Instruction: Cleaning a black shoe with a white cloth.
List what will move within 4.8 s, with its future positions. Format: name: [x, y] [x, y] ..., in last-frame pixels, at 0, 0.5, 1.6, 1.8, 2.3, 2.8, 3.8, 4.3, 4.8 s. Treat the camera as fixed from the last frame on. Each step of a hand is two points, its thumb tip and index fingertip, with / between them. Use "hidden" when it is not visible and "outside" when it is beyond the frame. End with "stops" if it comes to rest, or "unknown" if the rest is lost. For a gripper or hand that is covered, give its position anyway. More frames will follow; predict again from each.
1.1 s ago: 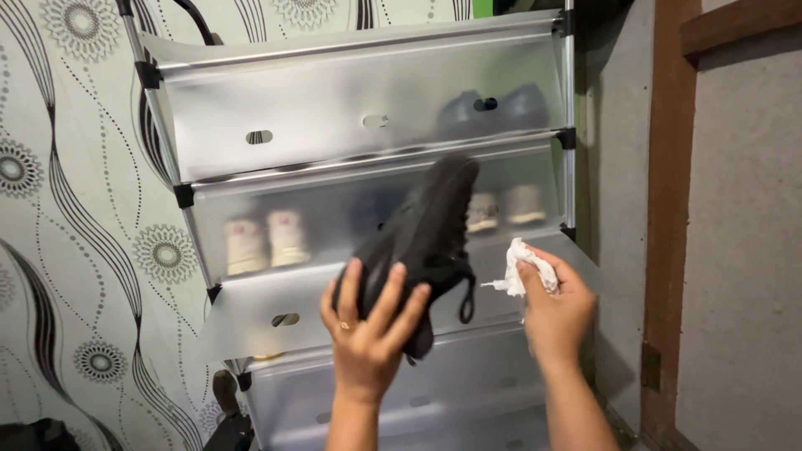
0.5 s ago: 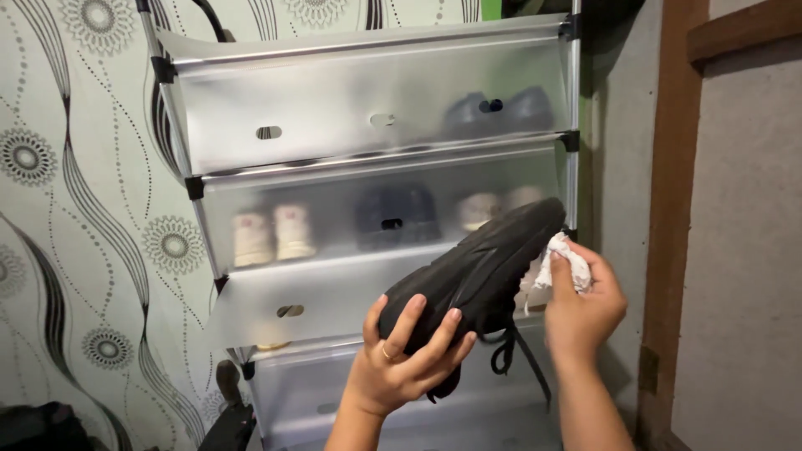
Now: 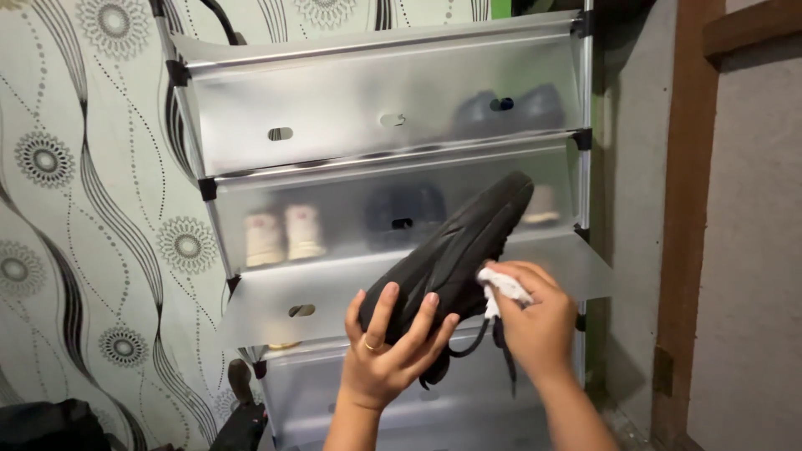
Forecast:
black lace-up shoe: [449, 266] [464, 283] [427, 273] [429, 271] [425, 268] [419, 265] [431, 267] [428, 275] [426, 275]
crumpled white cloth: [501, 288] [530, 278] [451, 321] [456, 325] [457, 330] [453, 335] [446, 307] [443, 330] [447, 335]
left hand: [434, 330]/[452, 315] [445, 344]/[459, 340] [417, 330]/[426, 333] [412, 326]/[423, 336] [414, 324]/[425, 329] [412, 328]/[420, 322] [423, 331]/[424, 328] [417, 333]/[424, 333] [418, 335]/[418, 339]
right hand: [496, 283]/[493, 264] [524, 274]/[526, 257] [445, 320]/[422, 290] [450, 324]/[424, 295] [445, 328]/[424, 306] [441, 337]/[415, 305] [442, 315]/[428, 287] [430, 335]/[422, 320] [434, 338]/[423, 322]

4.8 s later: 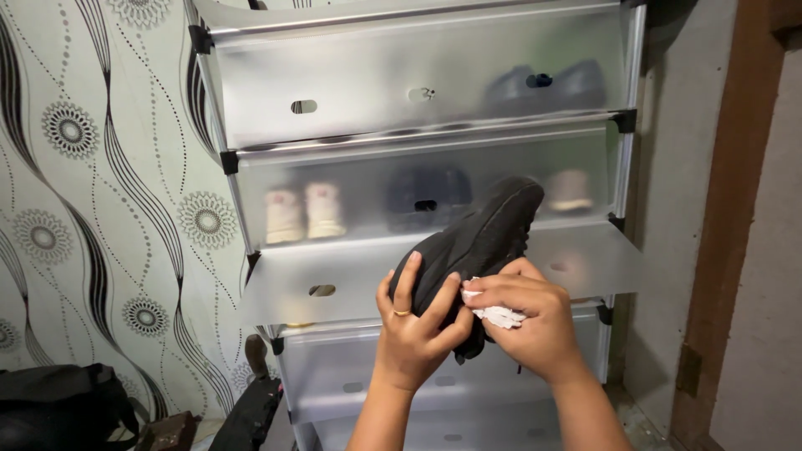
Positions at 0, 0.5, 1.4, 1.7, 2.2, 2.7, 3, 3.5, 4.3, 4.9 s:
black lace-up shoe: [474, 252] [476, 254] [493, 269] [499, 256] [445, 261] [437, 268] [434, 267] [438, 255] [489, 265] [479, 280]
crumpled white cloth: [494, 311] [516, 280] [560, 260] [599, 260] [531, 274] [504, 279] [554, 270] [444, 298] [540, 284] [530, 306]
left hand: [463, 310]/[464, 313] [458, 308]/[463, 310] [469, 314]/[472, 313] [454, 308]/[434, 276] [402, 285]/[375, 256] [396, 285]/[370, 261] [387, 285]/[362, 261] [405, 275]/[379, 259] [477, 312]/[439, 288] [501, 345]/[436, 306]
right hand: [480, 313]/[471, 297] [513, 285]/[501, 267] [561, 259]/[560, 240] [601, 259]/[603, 243] [528, 277]/[533, 254] [504, 286]/[504, 264] [552, 275]/[552, 256] [442, 312]/[432, 290] [525, 279]/[536, 255] [515, 311]/[518, 279]

